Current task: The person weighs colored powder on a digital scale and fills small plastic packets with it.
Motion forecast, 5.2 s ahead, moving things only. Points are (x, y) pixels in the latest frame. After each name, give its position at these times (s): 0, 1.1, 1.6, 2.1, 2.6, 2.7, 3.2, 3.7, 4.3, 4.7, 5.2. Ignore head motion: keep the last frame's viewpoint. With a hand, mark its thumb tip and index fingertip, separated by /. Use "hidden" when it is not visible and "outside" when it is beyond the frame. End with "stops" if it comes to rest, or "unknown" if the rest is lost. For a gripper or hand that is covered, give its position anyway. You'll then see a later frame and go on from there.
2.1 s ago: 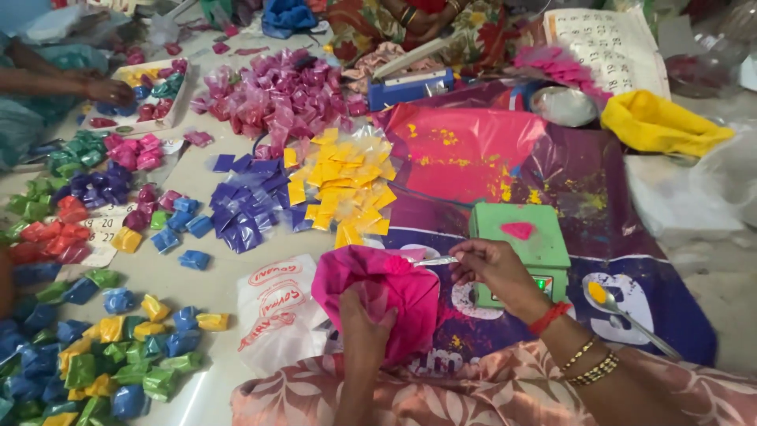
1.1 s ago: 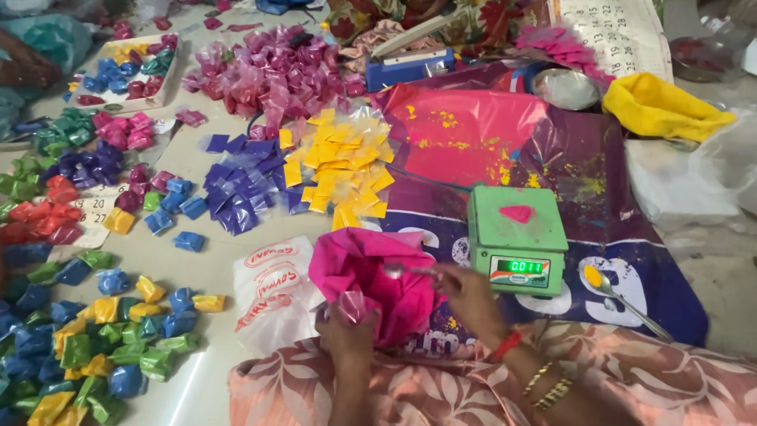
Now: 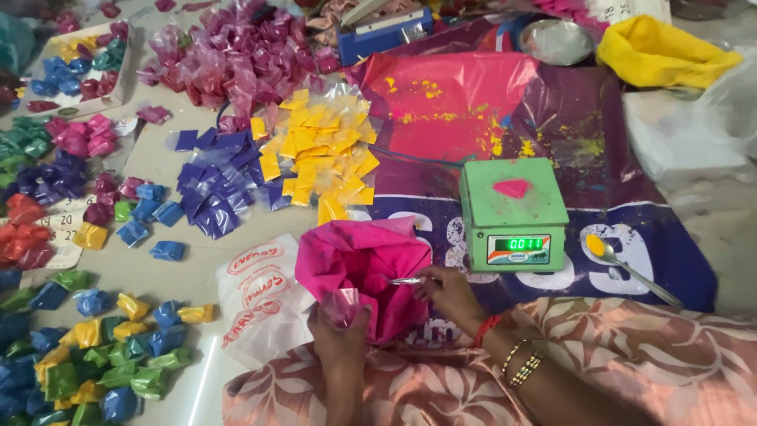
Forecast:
pink cloth bag of powder: (363, 275) (363, 275) (363, 275) (363, 275) (363, 275) (363, 275) (363, 275) (363, 275) (363, 275) (363, 275) (348, 273)
small steel spoon: (405, 282) (398, 264) (406, 254) (373, 282) stops
small packet of pink powder: (511, 188) (511, 188) (511, 188) (503, 188) (453, 134) (435, 133) (409, 115) (409, 115) (409, 115) (409, 115) hidden
small packet of pink powder: (345, 305) (375, 280) (364, 281) (370, 273) (399, 278) (412, 284) (399, 283) (408, 302) (462, 233) (503, 182) (504, 186)
left hand: (367, 307)/(338, 295) (392, 288)/(360, 259) (387, 279)/(352, 261) (394, 275)/(363, 255) (415, 279)/(390, 257) (413, 277)/(403, 264) (421, 282)/(383, 254) (433, 305)/(389, 260) (450, 306)/(398, 263) (410, 292)/(393, 270) (332, 294)/(307, 281)
right hand: (424, 279)/(413, 276) (417, 264)/(406, 255) (439, 258)/(434, 247) (504, 197)/(521, 175) (456, 131)/(454, 126) (439, 124)/(436, 123) (401, 186)/(395, 181) (407, 312)/(399, 272) (475, 228)/(470, 215) (509, 207)/(507, 194) (454, 331)/(443, 319)

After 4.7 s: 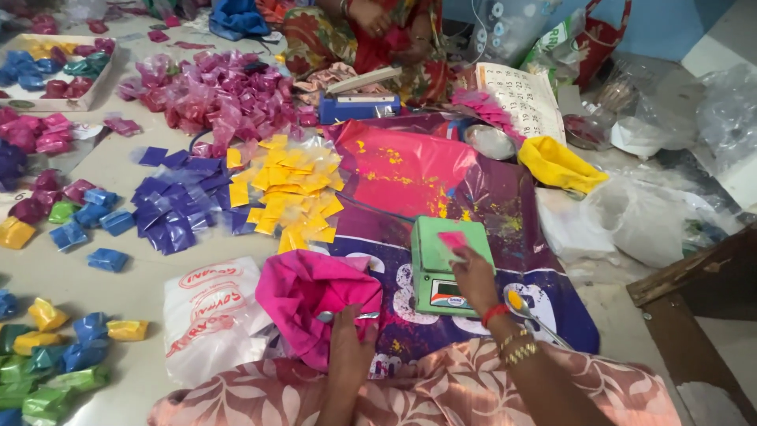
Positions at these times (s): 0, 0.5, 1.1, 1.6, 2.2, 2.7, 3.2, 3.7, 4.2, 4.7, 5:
pink cloth bag of powder: (317, 304) (305, 310) (315, 304) (318, 309) (323, 315) (322, 301) (338, 301) (340, 309) (331, 301) (335, 304) (343, 300)
left hand: (371, 325)/(358, 304) (298, 322)/(277, 306) (314, 324)/(293, 304) (317, 321)/(296, 294) (308, 321)/(266, 309) (308, 325)/(265, 308) (312, 314)/(259, 316) (324, 312)/(313, 315) (310, 315)/(304, 316) (310, 315)/(303, 311) (309, 299)/(301, 294)
right hand: (456, 261)/(455, 250) (406, 365)/(397, 355) (364, 321)/(358, 314) (380, 323)/(372, 315) (363, 295)/(372, 290) (360, 274)/(362, 266) (371, 272)/(385, 260) (361, 278)/(369, 270) (361, 267)/(366, 266) (375, 279)/(379, 280) (383, 283)/(387, 283)

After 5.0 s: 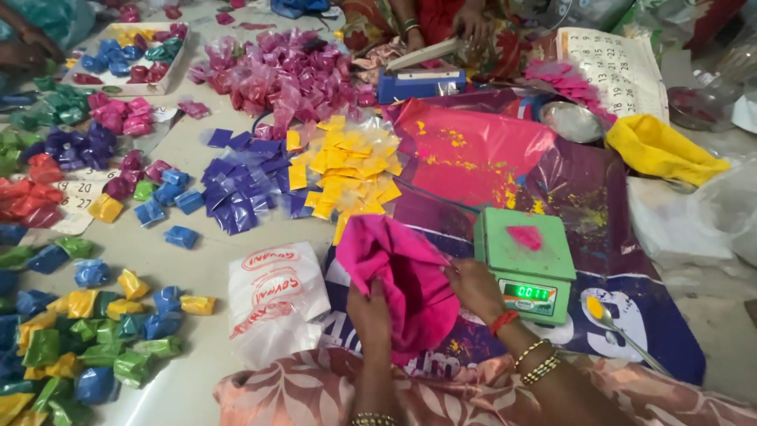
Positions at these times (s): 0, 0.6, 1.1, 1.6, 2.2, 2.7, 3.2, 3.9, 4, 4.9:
pink cloth bag of powder: (399, 280) (401, 282) (400, 261) (398, 271) (401, 283) (399, 280) (391, 283) (382, 276) stops
small steel spoon: hidden (445, 247) (473, 277) (434, 297) (420, 325) (427, 319) (420, 310) (417, 323) (418, 320) (436, 322)
left hand: (367, 280)/(359, 274) (385, 308)/(356, 326) (375, 289)/(360, 284) (371, 270)/(323, 257) (382, 242)/(382, 231) (377, 240)/(372, 231) (350, 251)/(342, 241) (372, 280)/(361, 269) (368, 276)/(358, 264) (371, 290)/(343, 271)
right hand: (443, 269)/(447, 269) (457, 253)/(455, 254) (491, 293)/(481, 287) (451, 308)/(450, 298) (437, 330)/(431, 317) (449, 330)/(439, 314) (444, 323)/(437, 304) (448, 338)/(436, 315) (452, 335)/(437, 313) (452, 330)/(455, 319)

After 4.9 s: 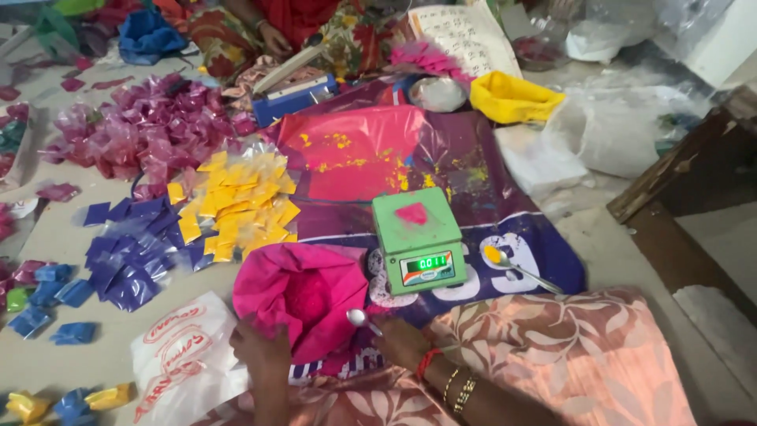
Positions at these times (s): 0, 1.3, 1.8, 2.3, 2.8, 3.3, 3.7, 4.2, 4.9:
small steel spoon: (369, 325) (388, 331) stops
small packet of pink powder: (412, 214) (326, 162) (328, 144) (328, 144) hidden hidden hidden hidden hidden
right hand: (372, 333)/(374, 321) (344, 160)/(345, 156) (452, 189)/(456, 165) (476, 165)/(488, 152) (410, 315)/(393, 307) (429, 420)/(415, 417) (435, 414)/(421, 411) (389, 389)/(384, 388) (266, 421)/(255, 408)

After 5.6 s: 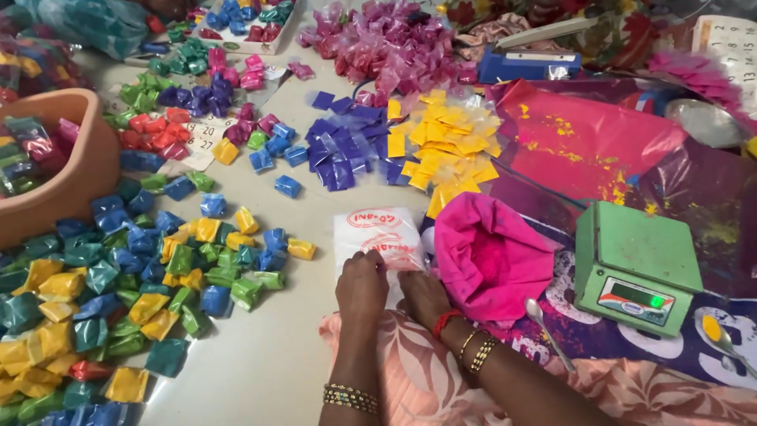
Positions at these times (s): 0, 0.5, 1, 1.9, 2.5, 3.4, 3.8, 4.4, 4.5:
small clear plastic packet: hidden hidden hidden (548, 329) (574, 302) (582, 320) (579, 325) (571, 337) (571, 338)
empty clear plastic packet: hidden hidden hidden (547, 358) (541, 310) hidden hidden (537, 338) (537, 338)
left hand: (379, 264)/(378, 265) (381, 265)/(379, 263) (380, 266)/(380, 265) (543, 323)/(535, 322) (527, 306)/(530, 309) (556, 319)/(556, 321) (579, 325)/(561, 297) (545, 332)/(559, 316) (550, 338)/(562, 314)
right hand: (401, 302)/(405, 287) (404, 296)/(403, 285) (408, 293)/(407, 286) (583, 328)/(585, 321) (618, 318)/(612, 308) (616, 328)/(609, 315) (596, 339)/(599, 328) (588, 338)/(580, 328) (591, 342)/(579, 329)

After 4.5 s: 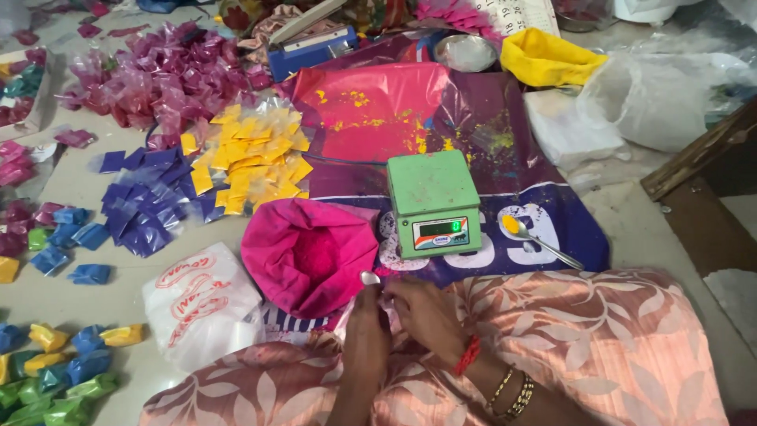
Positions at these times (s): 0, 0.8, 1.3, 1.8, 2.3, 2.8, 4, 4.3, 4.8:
small steel spoon: (377, 285) (377, 285) (377, 285) (389, 296) (343, 244) (346, 252) (348, 230) stops
small clear plastic packet: (387, 304) (393, 303) (385, 300) (287, 251) (268, 256) (262, 252) (291, 257) (308, 254) (321, 250)
left hand: (374, 312)/(376, 285) (400, 322)/(390, 279) (397, 300)/(380, 285) (314, 255)/(288, 236) (292, 259)/(267, 245) (284, 254)/(260, 241) (306, 271)/(278, 243) (319, 266)/(289, 235) (334, 264)/(301, 231)
right hand: (398, 301)/(387, 294) (394, 313)/(395, 310) (411, 275)/(407, 268) (406, 313)/(406, 301) (364, 248)/(356, 241) (363, 254)/(356, 249) (367, 226)/(362, 227) (365, 216)/(359, 221) (355, 223)/(352, 228)

